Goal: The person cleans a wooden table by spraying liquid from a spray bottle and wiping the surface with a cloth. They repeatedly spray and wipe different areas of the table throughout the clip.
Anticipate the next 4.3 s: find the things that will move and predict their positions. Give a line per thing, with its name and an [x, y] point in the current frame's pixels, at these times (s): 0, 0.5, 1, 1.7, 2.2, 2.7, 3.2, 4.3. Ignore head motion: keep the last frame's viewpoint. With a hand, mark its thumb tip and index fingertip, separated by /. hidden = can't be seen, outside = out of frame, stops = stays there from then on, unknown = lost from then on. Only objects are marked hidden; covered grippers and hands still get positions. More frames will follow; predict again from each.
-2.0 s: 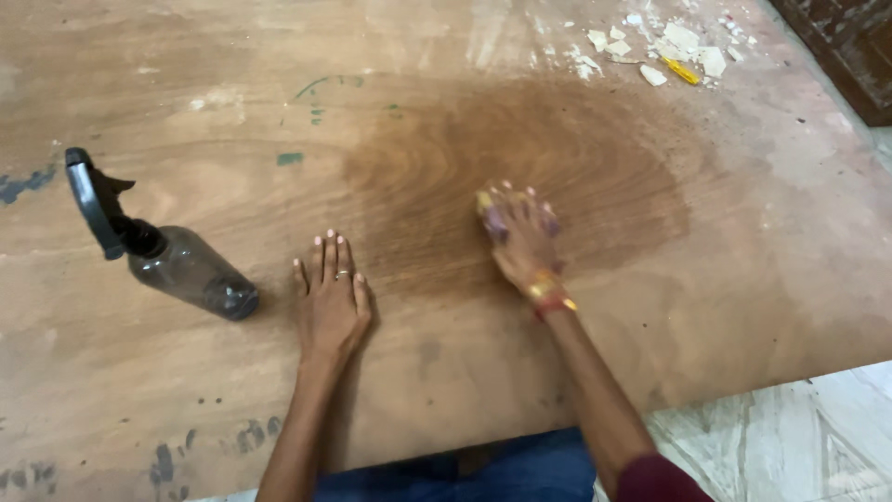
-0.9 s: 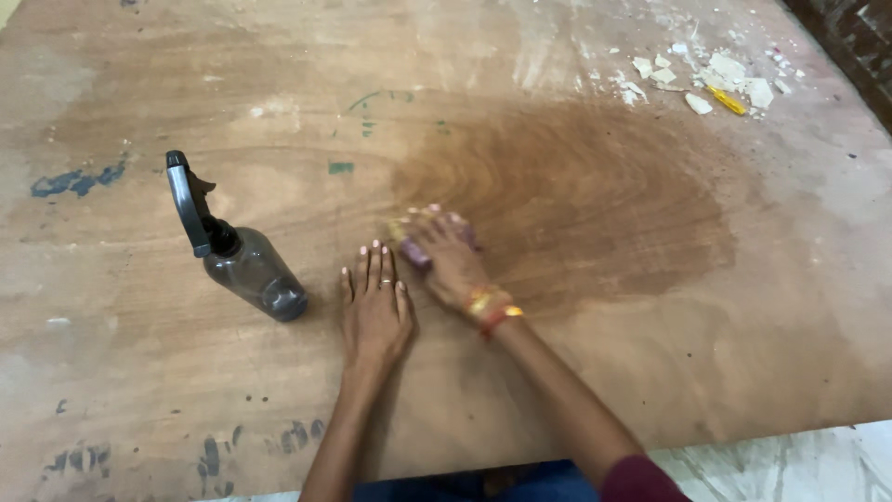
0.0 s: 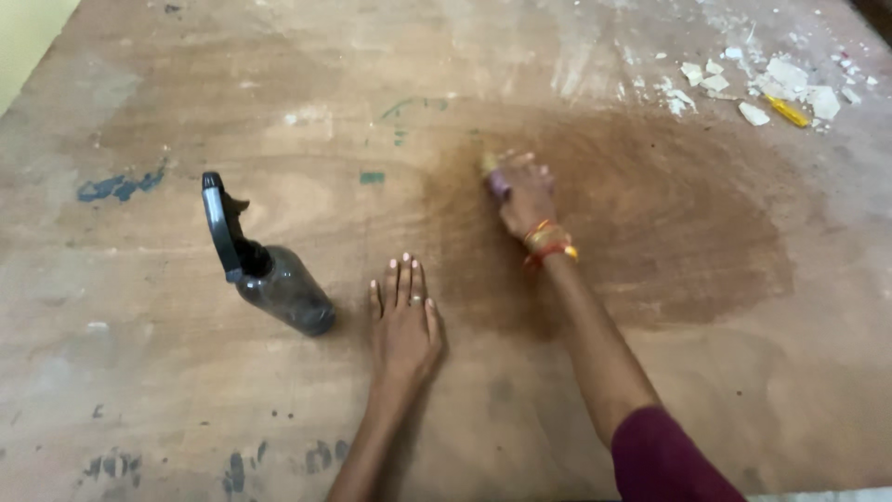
purple and yellow cloth: [514, 176] [457, 235] [516, 231] [555, 244] [588, 301] [512, 280] [584, 245] [550, 308]
left hand: [429, 303]/[412, 262] [430, 301]/[417, 259] [439, 297]/[427, 256] stops
right hand: [511, 196]/[497, 157] [463, 263]/[436, 216] [505, 256]/[493, 204] [538, 272]/[539, 218] [582, 343]/[575, 279] [507, 314]/[493, 257] [558, 273]/[566, 220] [556, 342]/[533, 293]

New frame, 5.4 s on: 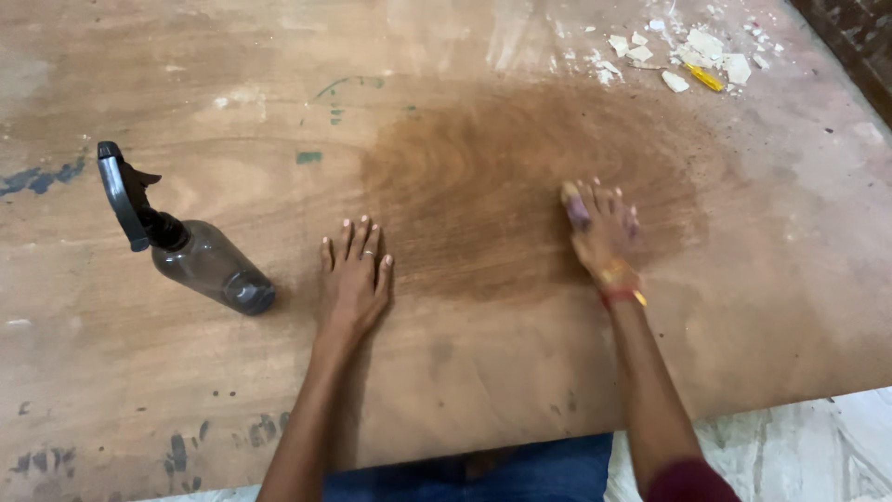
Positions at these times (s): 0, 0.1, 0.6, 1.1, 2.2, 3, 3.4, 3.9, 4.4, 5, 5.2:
dark translucent spray bottle: [190, 250] [190, 250] [190, 250] [190, 250] [298, 246] [298, 238] [326, 238] [315, 235] [321, 232] [327, 217] [328, 213]
purple and yellow cloth: [596, 211] [566, 182] [518, 254] [453, 236] [506, 267] [460, 262] [513, 185] [528, 253] [418, 170] [532, 151] [395, 149]
left hand: [388, 256]/[374, 223] [385, 256]/[372, 224] [352, 284]/[343, 252] [244, 245]/[117, 218] [307, 216]/[316, 181] [309, 209]/[320, 173] [336, 201]/[349, 169] [327, 202]/[340, 166] [330, 205]/[340, 164] [336, 200]/[347, 163] [338, 197]/[347, 161]
right hand: [578, 232]/[579, 183] [547, 201]/[552, 156] [525, 281]/[504, 254] [440, 269]/[431, 209] [513, 301]/[487, 255] [462, 281]/[436, 244] [499, 215]/[496, 165] [533, 286]/[516, 233] [411, 198]/[390, 162] [502, 159]/[526, 124] [373, 163]/[378, 153]

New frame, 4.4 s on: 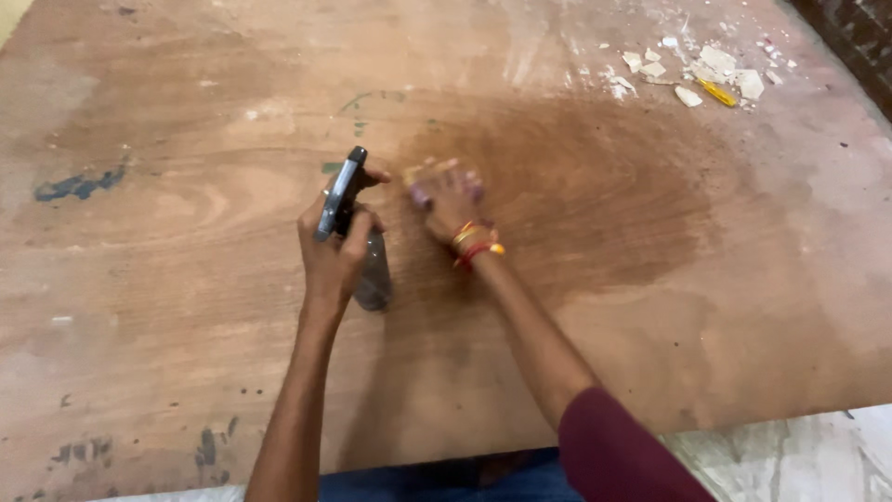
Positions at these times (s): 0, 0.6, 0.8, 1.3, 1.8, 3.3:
dark translucent spray bottle: [358, 237] [364, 215] [365, 211] [360, 216] [367, 215] [381, 239]
purple and yellow cloth: [440, 181] [552, 163] [419, 160] [592, 157] [403, 173] [637, 261]
right hand: [433, 208]/[414, 173] [522, 171]/[547, 138] [397, 174]/[402, 164] [566, 156]/[572, 155] [382, 195]/[368, 162] [602, 277]/[623, 228]

